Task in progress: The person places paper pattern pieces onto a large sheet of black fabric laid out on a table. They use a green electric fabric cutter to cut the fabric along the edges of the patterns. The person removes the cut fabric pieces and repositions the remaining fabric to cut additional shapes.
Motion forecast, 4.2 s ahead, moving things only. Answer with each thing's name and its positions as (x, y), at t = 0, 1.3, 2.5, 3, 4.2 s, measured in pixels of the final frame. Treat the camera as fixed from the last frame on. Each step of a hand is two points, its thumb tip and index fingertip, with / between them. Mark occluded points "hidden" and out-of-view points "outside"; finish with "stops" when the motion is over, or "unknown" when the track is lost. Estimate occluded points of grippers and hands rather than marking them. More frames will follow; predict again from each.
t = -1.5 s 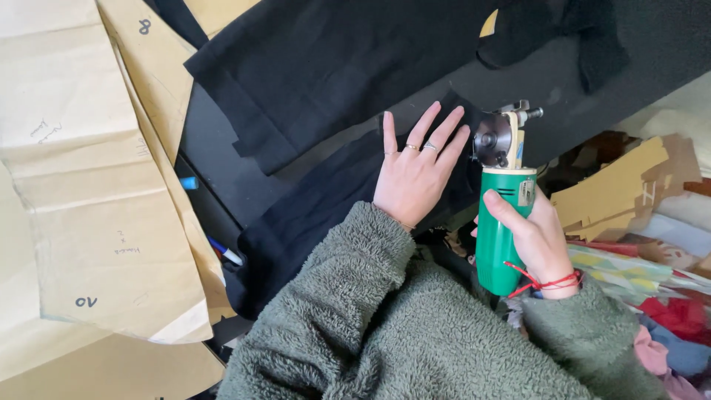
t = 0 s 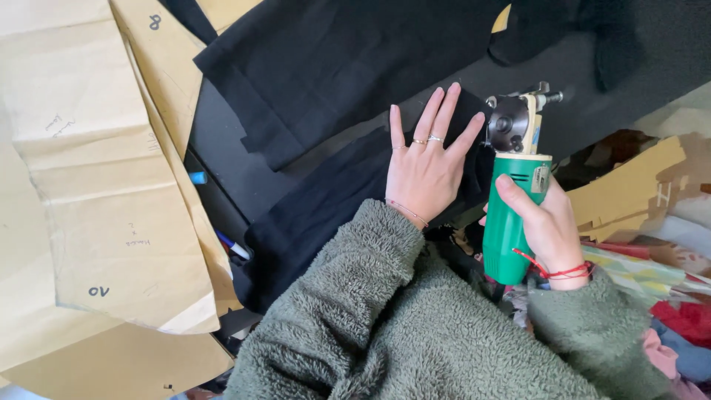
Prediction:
green electric fabric cutter: (515, 194) outside hidden outside outside
black cut fabric panel: (344, 67) (344, 67) (400, 96) (378, 207) (432, 184)
left hand: (458, 154)/(479, 115) outside/(286, 388) (291, 285)/(288, 296) (308, 345)/(314, 348) (325, 290)/(318, 277)
right hand: (503, 180)/(502, 181) (678, 30)/outside outside (531, 146)/(516, 153) (499, 126)/(484, 105)

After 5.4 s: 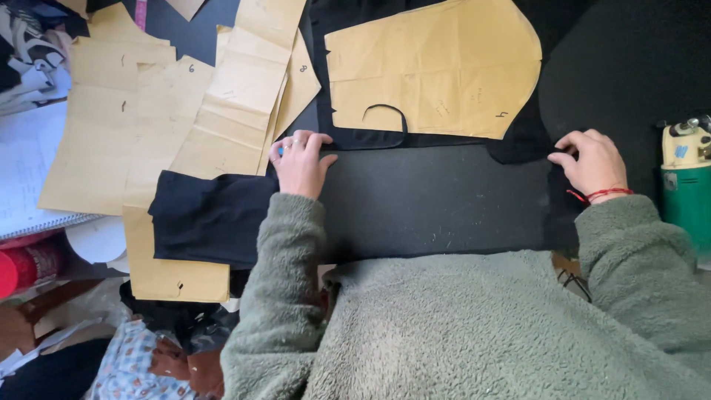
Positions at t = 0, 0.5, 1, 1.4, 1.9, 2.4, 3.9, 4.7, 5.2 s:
large black fabric remnant: (439, 78) (437, 127) (445, 136) (436, 146) (443, 138) stops
tan paper sleeve pattern marked 4: (435, 72) (435, 138) (440, 150) stops
thin black fabric strip: (400, 128) (411, 208) (366, 232) (294, 204) stops
small reddish chalk piece: hidden hidden hidden (602, 192) hidden hidden (519, 214) (551, 147) (510, 81)
left hand: (333, 158)/(326, 144) (348, 230)/(343, 227) (319, 257)/(313, 252) (225, 242)/(219, 245) (275, 226)/(271, 213) (346, 224)/(338, 210) (512, 216)/(532, 149) (508, 219)/(536, 146) (505, 182)/(513, 95)
right hand: (551, 161)/(562, 150) (572, 199)/(577, 190) (618, 170)/(616, 167) (598, 214)/(608, 210) (589, 193)/(602, 190) (560, 167)/(561, 161) (523, 217)/(527, 212) (554, 150)/(559, 149) (518, 80)/(522, 75)

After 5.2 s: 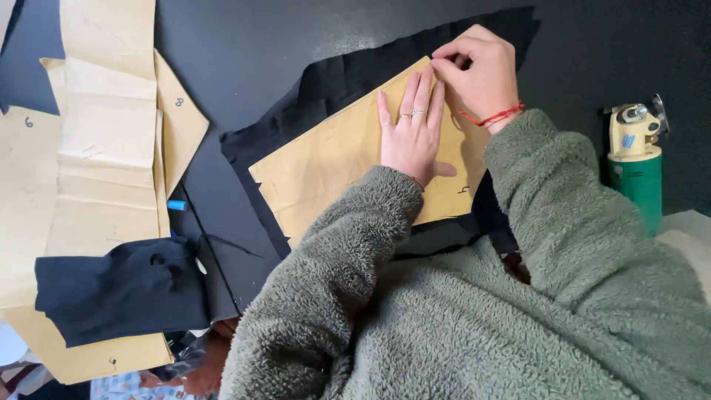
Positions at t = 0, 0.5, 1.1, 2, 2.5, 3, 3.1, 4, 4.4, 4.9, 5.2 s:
small reddish chalk piece: (432, 60) (474, 93) (364, 143) (273, 163) (396, 63) (318, 101) (336, 84) (167, 388) (137, 340) (124, 318) (200, 371)
left hand: (451, 173)/(437, 78) (450, 176)/(451, 81) (372, 206)/(338, 160) (351, 217)/(285, 171) (354, 214)/(289, 171) (351, 206)/(296, 169) (351, 206)/(294, 170) (348, 233)/(332, 205) (341, 234)/(321, 205) (314, 243)/(303, 225) (263, 257)/(259, 253)
right hand: (440, 58)/(442, 51) (479, 94)/(481, 87) (389, 126)/(389, 119) (324, 126)/(319, 124) (433, 39)/(430, 37) (362, 62)/(360, 55) (379, 47)/(377, 39) (269, 259)/(264, 257) (244, 212)/(239, 213) (237, 180)/(231, 177) (294, 237)/(290, 231)

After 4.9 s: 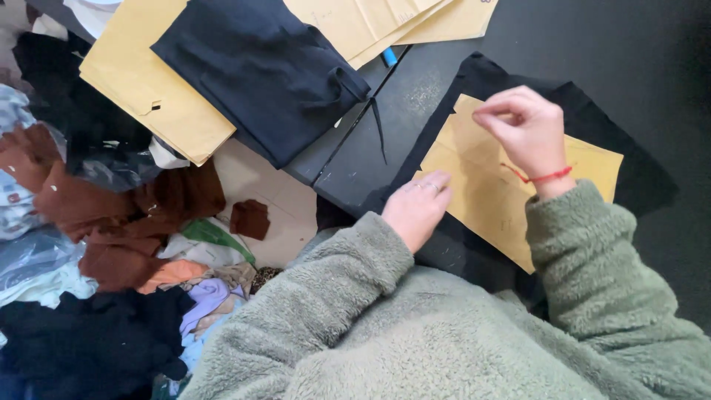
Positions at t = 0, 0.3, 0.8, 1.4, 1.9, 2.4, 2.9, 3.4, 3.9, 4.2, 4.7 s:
green electric fabric cutter: outside outside outside outside (649, 315) (620, 349) outside (534, 397) (537, 379) stops
tan paper sleeve pattern marked 4: (513, 178) (513, 178) (513, 178) (513, 178) (509, 176) (459, 141) (303, 1) stops
small reddish chalk piece: (474, 114) (427, 187) (441, 199) (514, 242) (558, 339) stops
left hand: (433, 205)/(444, 187) (406, 172)/(413, 167) (398, 160)/(406, 158) (402, 157)/(410, 150) (417, 152)/(395, 136) (371, 83)/(361, 77) (321, 126)/(289, 95) (480, 311)/(502, 310) (472, 309)/(495, 315) stops
right hand: (474, 117)/(476, 110) (432, 186)/(433, 180) (442, 198)/(445, 193) (519, 246)/(523, 240) (631, 305)/(637, 302) (583, 331)/(618, 349) (477, 394)/(469, 376) (463, 367)/(467, 367) (475, 357)/(472, 357) (471, 361)/(469, 361) (477, 359)/(475, 359)

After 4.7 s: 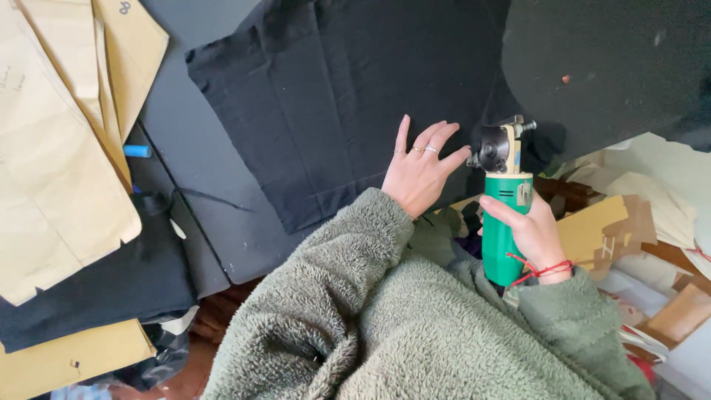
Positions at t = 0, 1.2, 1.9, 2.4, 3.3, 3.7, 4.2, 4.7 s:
green electric fabric cutter: (505, 202) (514, 151) (526, 114) (537, 81) outside outside outside outside
left hand: (442, 166)/(465, 151) (441, 164)/(462, 147) (431, 163)/(453, 145) (442, 127)/(450, 112) (472, 74)/(476, 33) stops
right hand: (486, 201)/(491, 197) (499, 145)/(500, 144) (506, 115)/(508, 111) (514, 94)/(517, 80) (534, 41)/outside (526, 18)/outside (505, 3)/outside outside

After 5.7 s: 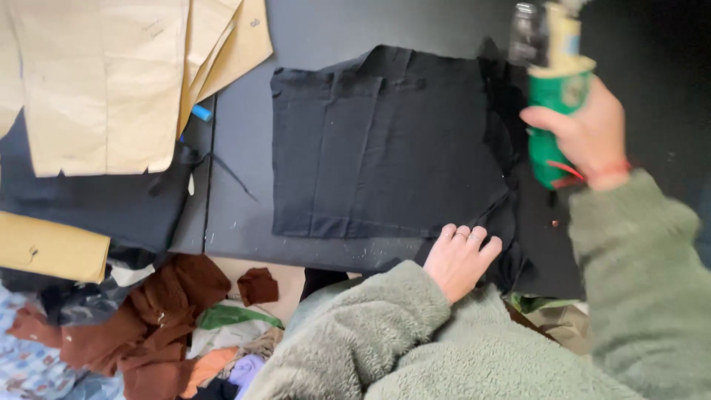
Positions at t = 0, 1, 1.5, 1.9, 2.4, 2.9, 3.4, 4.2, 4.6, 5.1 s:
green electric fabric cutter: (555, 94) (490, 217) (480, 215) (473, 212) (468, 207) (451, 203) (418, 199) (353, 195) (317, 196) (281, 194)
left hand: (483, 251)/(490, 241) (387, 246)/(389, 226) (402, 245)/(406, 223) (400, 247)/(405, 226) (393, 245)/(401, 226) (371, 238)/(374, 223) (365, 239)/(370, 222) (356, 244)/(363, 225) (349, 242)/(357, 222) (351, 244)/(356, 216)
right hand: (529, 110)/(553, 84) (500, 248)/(489, 211) (494, 246)/(485, 211) (489, 242)/(479, 206) (484, 237)/(474, 201) (467, 232)/(455, 194) (434, 227)/(424, 191) (371, 225)/(363, 184) (335, 224)/(329, 186) (303, 221)/(296, 184)

